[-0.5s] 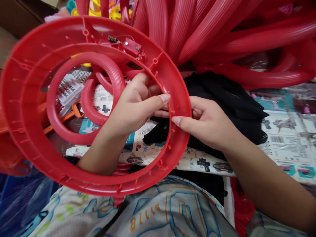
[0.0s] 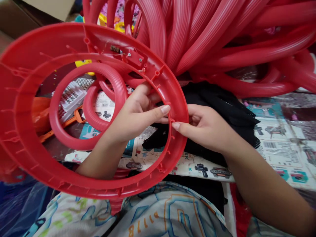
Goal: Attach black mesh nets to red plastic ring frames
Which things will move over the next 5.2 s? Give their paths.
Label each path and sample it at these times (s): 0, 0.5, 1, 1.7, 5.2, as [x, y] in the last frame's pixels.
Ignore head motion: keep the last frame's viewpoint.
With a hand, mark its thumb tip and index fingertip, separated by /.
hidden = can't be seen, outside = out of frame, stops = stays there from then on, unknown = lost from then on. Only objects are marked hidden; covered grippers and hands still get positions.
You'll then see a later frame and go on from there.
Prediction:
red plastic ring frame: [93, 112] [102, 127] [105, 129] [110, 131] [189, 131]
left hand: [175, 107]/[169, 86] [190, 134]/[192, 107] [190, 137]/[195, 111] [190, 131]/[192, 107] outside/[171, 176]
right hand: [174, 120]/[166, 115] [182, 114]/[182, 95] [183, 121]/[180, 98] [180, 116]/[178, 96] unknown

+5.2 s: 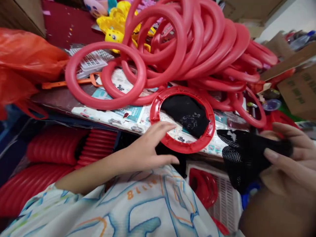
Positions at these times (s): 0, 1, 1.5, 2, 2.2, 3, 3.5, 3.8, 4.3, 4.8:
black mesh net with white logo: hidden [183, 169] [126, 153] [141, 151] [167, 161] [184, 122] [184, 116] [184, 114] stops
left hand: [175, 155]/[176, 123] [172, 158]/[176, 147] [131, 135]/[130, 140] [149, 135]/[154, 107] [163, 163]/[166, 160] [191, 105]/[187, 103] [188, 99]/[187, 99] [188, 96]/[189, 96] [188, 96]/[186, 98] [188, 95]/[184, 97]

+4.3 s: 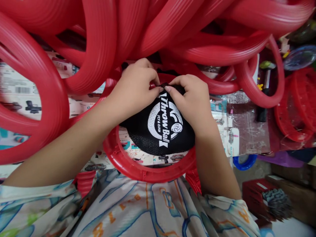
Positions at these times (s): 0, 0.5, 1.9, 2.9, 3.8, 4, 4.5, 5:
red plastic ring frame: [154, 126] [154, 126] [154, 126] [154, 133] [150, 148] [147, 150] [146, 151] [145, 153]
black mesh net with white logo: [160, 121] [158, 120] [156, 121] [163, 122] [158, 129] [157, 130] stops
left hand: [162, 86]/[160, 88] [161, 83]/[155, 89] [156, 85]/[151, 90] [170, 87]/[166, 89] [151, 96]/[150, 100] [151, 97]/[150, 101] [149, 97]/[147, 100] [147, 93]/[148, 96]
right hand: [167, 86]/[167, 87] [165, 84]/[167, 89] [165, 84]/[166, 89] [182, 87]/[177, 88] [164, 100]/[159, 102] [164, 102]/[157, 102] [164, 102]/[157, 101] [165, 104]/[158, 97]

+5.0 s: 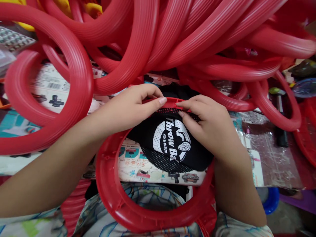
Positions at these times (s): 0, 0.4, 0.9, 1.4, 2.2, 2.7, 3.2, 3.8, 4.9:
red plastic ring frame: [156, 165] [157, 169] [152, 169] [151, 166] [150, 166] [152, 165] [153, 167] [158, 170] [155, 175]
black mesh net with white logo: [170, 140] [172, 144] [168, 147] [168, 147] [169, 147] [171, 146] [171, 146] [172, 147] [163, 151]
left hand: [169, 99]/[165, 104] [162, 107]/[165, 108] [160, 100]/[157, 107] [167, 116]/[166, 119] [165, 113]/[164, 118] [167, 114]/[167, 117] [167, 115]/[166, 117] [177, 114]/[168, 113] [164, 123]/[158, 121]
right hand: [182, 112]/[175, 105] [189, 121]/[185, 114] [190, 124]/[175, 126] [189, 123]/[174, 125] [185, 122]/[171, 121] [190, 121]/[185, 117] [189, 120]/[184, 115] [189, 121]/[182, 114] [179, 132]/[177, 120]

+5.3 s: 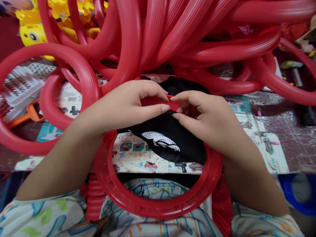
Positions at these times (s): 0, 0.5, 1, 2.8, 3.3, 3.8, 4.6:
red plastic ring frame: [158, 157] [156, 156] [156, 156] [203, 197] [164, 162] [162, 160] [150, 152]
black mesh net with white logo: [163, 137] [164, 137] [166, 138] [161, 159] [156, 163] [149, 164] [149, 155]
left hand: [167, 106]/[170, 105] [167, 109]/[161, 113] [169, 111]/[161, 114] [122, 128]/[144, 96] [142, 139]/[155, 101] [139, 131]/[155, 116] [152, 111]/[150, 116]
right hand: [178, 113]/[169, 103] [184, 112]/[176, 115] [183, 114]/[173, 118] unknown

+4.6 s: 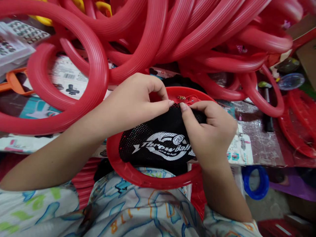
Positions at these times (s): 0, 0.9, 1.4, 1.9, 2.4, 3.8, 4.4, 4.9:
red plastic ring frame: [163, 138] [165, 139] [165, 140] [166, 141] [165, 141] [169, 140] [174, 142] [175, 141]
black mesh net with white logo: [162, 141] [161, 141] [163, 141] [164, 142] [164, 141] [167, 142] [171, 142] [172, 142]
left hand: [170, 102]/[166, 106] [174, 101]/[168, 103] [171, 106]/[167, 107] [170, 107]/[180, 109] [169, 109]/[178, 109] [199, 113]/[197, 113] [199, 111]/[191, 114] [194, 110]/[190, 113]
right hand: [184, 104]/[185, 108] [187, 103]/[190, 109] [190, 110]/[190, 110] [194, 113]/[194, 114] [196, 108]/[195, 113] [206, 119]/[211, 107] [212, 117]/[213, 104] [206, 117]/[205, 112]

